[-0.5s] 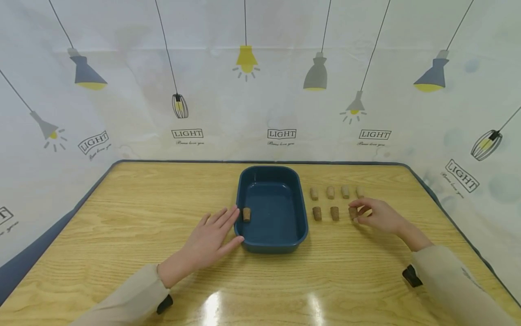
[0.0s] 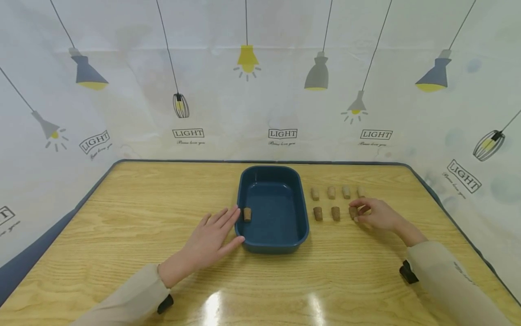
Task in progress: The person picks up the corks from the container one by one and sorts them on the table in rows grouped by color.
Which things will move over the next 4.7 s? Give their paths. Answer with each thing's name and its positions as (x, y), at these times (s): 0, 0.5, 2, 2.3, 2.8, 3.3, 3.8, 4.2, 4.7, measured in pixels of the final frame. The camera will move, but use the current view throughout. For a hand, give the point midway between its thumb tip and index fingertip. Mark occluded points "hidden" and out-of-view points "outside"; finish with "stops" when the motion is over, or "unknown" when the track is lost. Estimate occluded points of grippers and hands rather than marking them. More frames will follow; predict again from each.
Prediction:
brown cork: (247, 215) (247, 215) (247, 215) (247, 215) (247, 215) (247, 215) (247, 214) (248, 212) (249, 198)
right hand: (349, 209) (348, 210) (277, 163) (260, 170) (248, 191) (250, 205) (248, 211) (249, 210) (251, 198)

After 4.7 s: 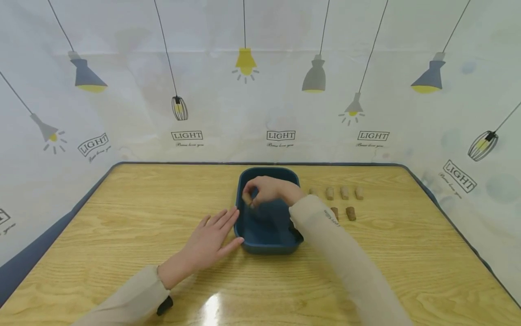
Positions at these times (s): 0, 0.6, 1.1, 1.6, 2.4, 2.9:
brown cork: (247, 199) (262, 196) (288, 197) (316, 199) (355, 212) (365, 214)
right hand: (250, 199) (263, 196) (285, 197) (313, 197) (349, 209) (359, 212)

